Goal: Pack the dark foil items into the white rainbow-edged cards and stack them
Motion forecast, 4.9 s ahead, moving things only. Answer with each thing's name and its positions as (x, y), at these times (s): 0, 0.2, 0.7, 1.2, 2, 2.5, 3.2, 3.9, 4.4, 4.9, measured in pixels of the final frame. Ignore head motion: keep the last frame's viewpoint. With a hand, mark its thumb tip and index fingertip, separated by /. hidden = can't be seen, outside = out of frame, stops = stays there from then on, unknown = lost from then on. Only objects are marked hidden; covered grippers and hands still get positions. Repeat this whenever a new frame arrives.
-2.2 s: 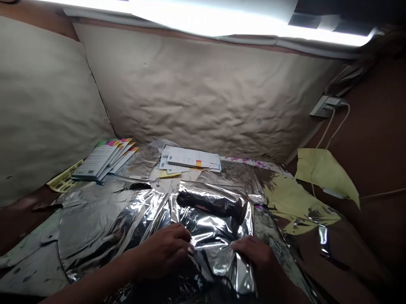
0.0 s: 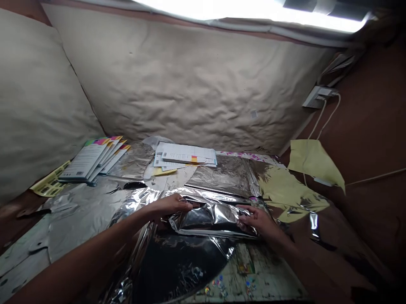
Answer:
shiny dark silver foil item: (213, 218) (212, 215) (211, 216) (212, 216) (194, 250) (191, 260) (194, 233) (205, 270) (216, 243) (215, 234)
left hand: (191, 206)/(181, 211) (193, 202)/(188, 194) (210, 228)/(208, 202) (207, 227)/(207, 200) (190, 231)/(199, 227) (149, 303)/(186, 272) (179, 244)/(182, 235) outside/(200, 267) unknown
right hand: (242, 217)/(237, 207) (238, 215)/(237, 206) (220, 229)/(218, 208) (219, 228)/(220, 206) (227, 303)/(211, 268) (211, 292)/(198, 284) (209, 245)/(209, 231) outside/(224, 271) (230, 247)/(224, 238) (224, 239)/(241, 216)

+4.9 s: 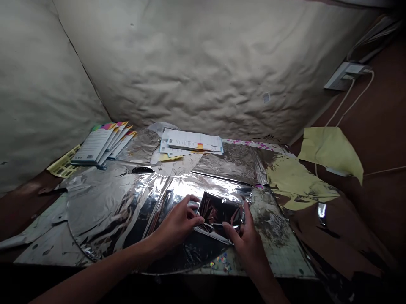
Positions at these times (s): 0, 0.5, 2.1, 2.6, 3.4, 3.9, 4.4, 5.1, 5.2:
shiny dark silver foil item: (221, 216) (220, 218) hidden (251, 171) (245, 177) (246, 178) (244, 182) stops
white rainbow-edged card sleeve: (192, 141) (192, 141) (192, 141) (193, 143) (214, 202) (212, 207) (205, 215) (208, 198) (206, 196)
left hand: (203, 217)/(201, 203) (217, 236)/(219, 202) (211, 240)/(229, 227) (182, 150)/(187, 150) (215, 221)/(217, 182) (214, 218)/(219, 176) (218, 196)/(221, 186) (215, 221)/(224, 181) (215, 213)/(223, 177)

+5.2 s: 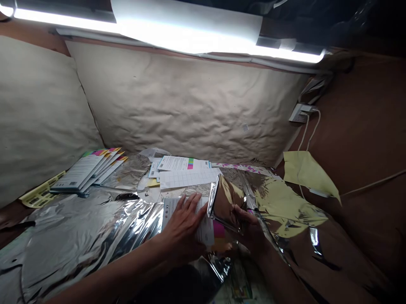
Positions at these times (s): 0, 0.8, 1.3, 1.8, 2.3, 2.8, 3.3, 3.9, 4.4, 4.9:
white rainbow-edged card sleeve: (193, 225) (190, 209) (195, 214) (188, 209) (199, 258) (193, 270) (195, 270) (184, 275) (192, 269) (186, 274)
left hand: (202, 245)/(209, 201) (201, 230)/(208, 194) (204, 236)/(215, 201) (210, 227)/(201, 186) (203, 220)/(200, 216) (189, 222)/(194, 219) (194, 225)/(200, 218) (194, 229)/(196, 228) (194, 233)/(203, 230) (192, 232)/(200, 233)
right hand: (236, 207)/(234, 208) (228, 208)/(222, 205) (229, 205)/(209, 221) (217, 208)/(229, 191) (211, 224)/(208, 218) (212, 223)/(209, 222) (210, 223)/(208, 226) (206, 232)/(204, 231) (204, 237)/(203, 240) (205, 237)/(205, 234)

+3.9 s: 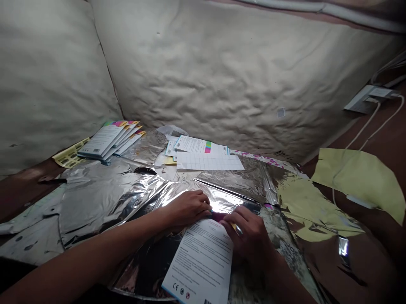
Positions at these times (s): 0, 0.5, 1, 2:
white rainbow-edged card sleeve: (202, 258) (211, 256) (204, 259) (197, 251)
left hand: (210, 213)/(212, 212) (210, 217)/(220, 216) (208, 216)/(216, 219) (214, 214)/(213, 220)

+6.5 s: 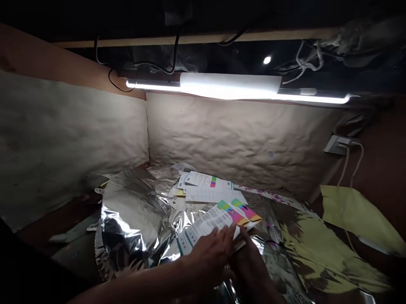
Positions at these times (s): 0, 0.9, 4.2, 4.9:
stack of packed rainbow-edged cards: (214, 226) (209, 236) (171, 184) (171, 184)
yellow sticker backing sheet: (358, 217) (358, 217) (249, 195) (205, 234)
left hand: (235, 266)/(239, 228) (200, 210)/(204, 212) (180, 196)/(190, 198) (191, 205)/(196, 207)

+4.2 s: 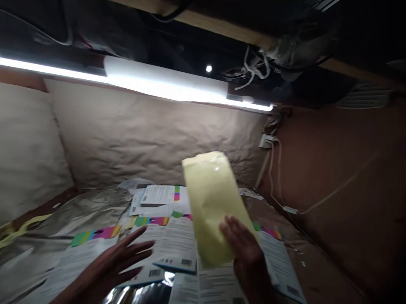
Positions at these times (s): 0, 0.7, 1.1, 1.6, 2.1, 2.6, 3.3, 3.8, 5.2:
yellow sticker backing sheet: (216, 207) (165, 277) (176, 275) (162, 287) (161, 286) (161, 302) outside outside (151, 302)
left hand: (127, 242)/(146, 232) (148, 245)/(157, 240) (132, 229)/(140, 223) (153, 268)/(153, 225) (152, 266)/(152, 229) (148, 255)/(154, 250) (147, 256)/(152, 259) (148, 257)/(154, 261) (148, 260)/(152, 260)
right hand: (240, 244)/(221, 223) (183, 238)/(187, 217) (188, 240)/(179, 217) (175, 243)/(166, 220) (162, 252)/(159, 218) (160, 249)/(159, 242) (159, 249)/(154, 249) (158, 250)/(152, 252) (163, 251)/(157, 240)

